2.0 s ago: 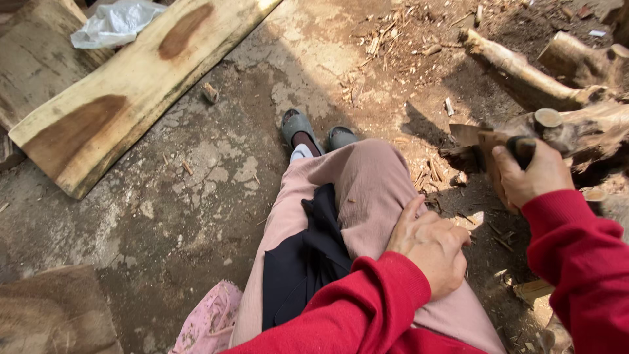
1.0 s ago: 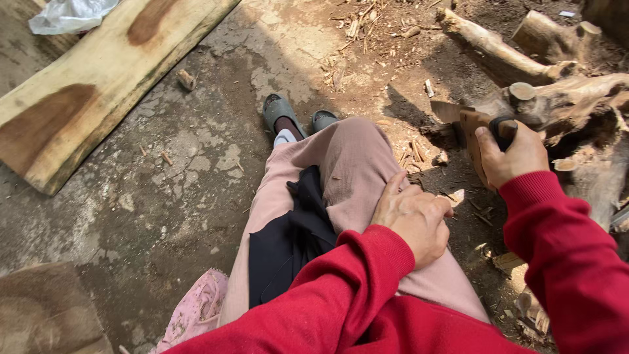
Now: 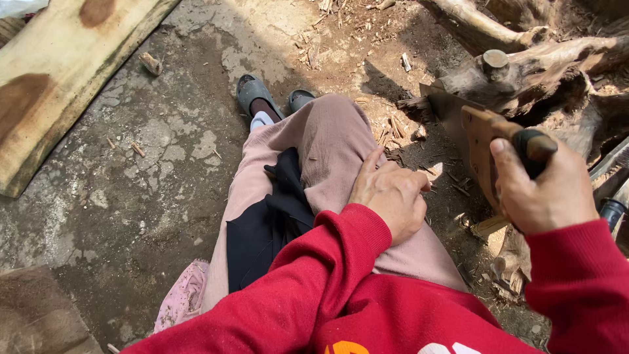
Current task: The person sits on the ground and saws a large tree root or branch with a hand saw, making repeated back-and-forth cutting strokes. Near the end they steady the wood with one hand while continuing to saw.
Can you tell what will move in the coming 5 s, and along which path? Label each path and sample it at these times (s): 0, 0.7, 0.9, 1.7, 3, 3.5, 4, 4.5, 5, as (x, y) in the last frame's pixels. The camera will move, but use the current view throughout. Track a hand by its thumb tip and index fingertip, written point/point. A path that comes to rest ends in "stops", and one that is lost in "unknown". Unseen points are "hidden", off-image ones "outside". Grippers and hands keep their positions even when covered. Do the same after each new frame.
hand saw with wooden handle: (476, 132) (447, 107) (450, 113) (477, 166) (467, 113) (474, 106) (473, 109) (461, 106) (447, 100)
right hand: (496, 159)/(495, 161) (455, 119)/(468, 121) (459, 134)/(472, 134) (495, 207)/(502, 220) (482, 114)/(484, 119) (495, 99)/(500, 111) (493, 100)/(500, 122) (474, 106)/(479, 121) (454, 101)/(457, 105)

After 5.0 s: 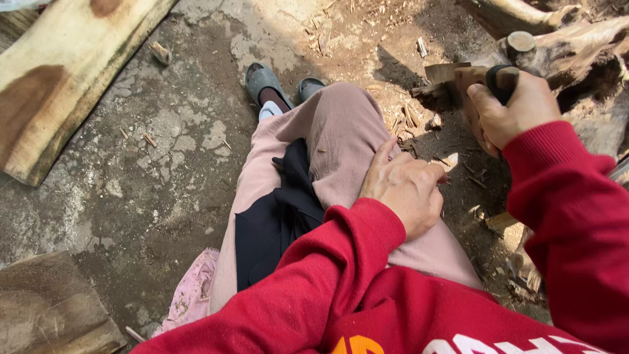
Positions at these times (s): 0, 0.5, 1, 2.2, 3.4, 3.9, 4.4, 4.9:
hand saw with wooden handle: (466, 88) (457, 84) (462, 88) (458, 81) (455, 79) (470, 98) (489, 122) (485, 122)
right hand: (473, 89)/(477, 93) (469, 93)/(468, 85) (474, 91)/(482, 94) (462, 84)/(470, 97) (461, 85)/(466, 78) (481, 107)/(486, 109) (509, 144)/(515, 139) (502, 146)/(508, 136)

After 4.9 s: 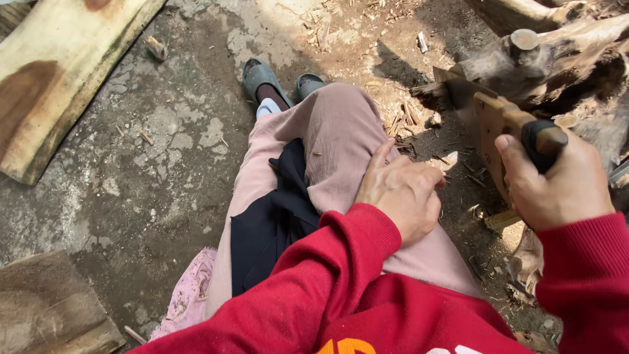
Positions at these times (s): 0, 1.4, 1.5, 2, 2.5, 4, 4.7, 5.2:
hand saw with wooden handle: (487, 122) (479, 106) (466, 85) (483, 109) (491, 116) (464, 76) stops
right hand: (503, 147)/(511, 136) (499, 118)/(507, 117) (473, 90)/(485, 102) (502, 131)/(511, 116) (509, 139)/(517, 149) (467, 81)/(480, 76) stops

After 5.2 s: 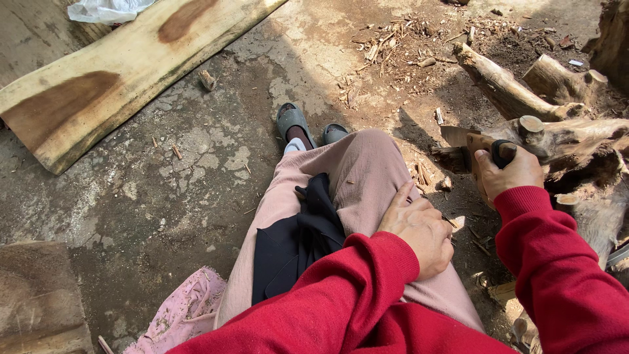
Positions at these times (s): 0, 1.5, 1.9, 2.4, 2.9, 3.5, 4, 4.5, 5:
hand saw with wooden handle: (475, 148) (475, 138) (476, 140) (475, 142) (476, 145) (478, 147) (509, 163) (490, 155) (480, 150)
left hand: (445, 244)/(443, 236) (442, 233)/(439, 228) (442, 235)/(437, 228) (442, 236)/(438, 231) (443, 238)/(437, 233) (449, 244)/(446, 235) (452, 254)/(445, 246) (459, 259)/(449, 250) (455, 261)/(446, 252)
right hand: (479, 154)/(494, 153) (478, 141)/(491, 139) (480, 144)/(490, 143) (478, 146)/(493, 144) (483, 147)/(506, 146) (487, 151)/(500, 154) (528, 159)/(525, 172) (498, 143)/(506, 161) (484, 134)/(492, 163)

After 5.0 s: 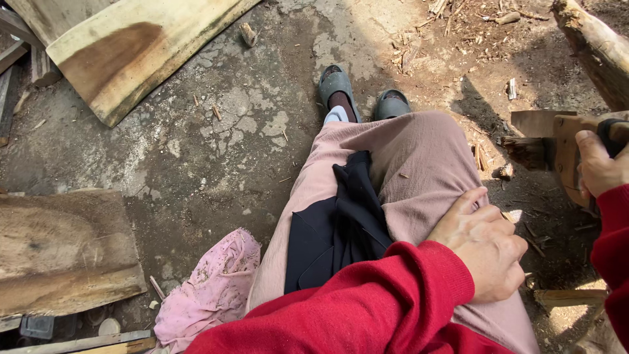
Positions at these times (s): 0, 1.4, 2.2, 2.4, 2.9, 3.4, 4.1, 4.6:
hand saw with wooden handle: (565, 140) (594, 165) (597, 173) (572, 148) (573, 161) (603, 187) (575, 169) (594, 186)
left hand: (513, 271)/(503, 258) (513, 264)/(505, 252) (506, 262)/(498, 253) (504, 263)/(493, 258) (501, 262)/(495, 260) (497, 247)/(495, 243) (492, 252)/(486, 249) (496, 247)/(489, 243)
right hand: (576, 120)/(579, 157) (625, 156)/(616, 189) (623, 181)/(616, 191) (587, 157)/(586, 167) (596, 169)/(600, 162) outside/(628, 231) (596, 176)/(603, 175) (617, 216)/(613, 228)

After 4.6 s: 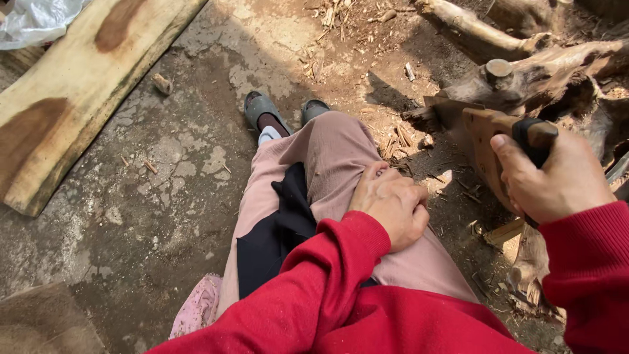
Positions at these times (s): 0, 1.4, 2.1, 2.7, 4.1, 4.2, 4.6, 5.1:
hand saw with wooden handle: (476, 134) (456, 110) (457, 123) (455, 122) (481, 139) (456, 118) (477, 131) (459, 111)
right hand: (498, 152)/(501, 163) (462, 109)/(469, 118) (469, 142)/(486, 144) (465, 143)/(479, 140) (507, 165)/(507, 156) (469, 124)/(476, 130) (514, 134)/(528, 144) (465, 101)/(474, 122)

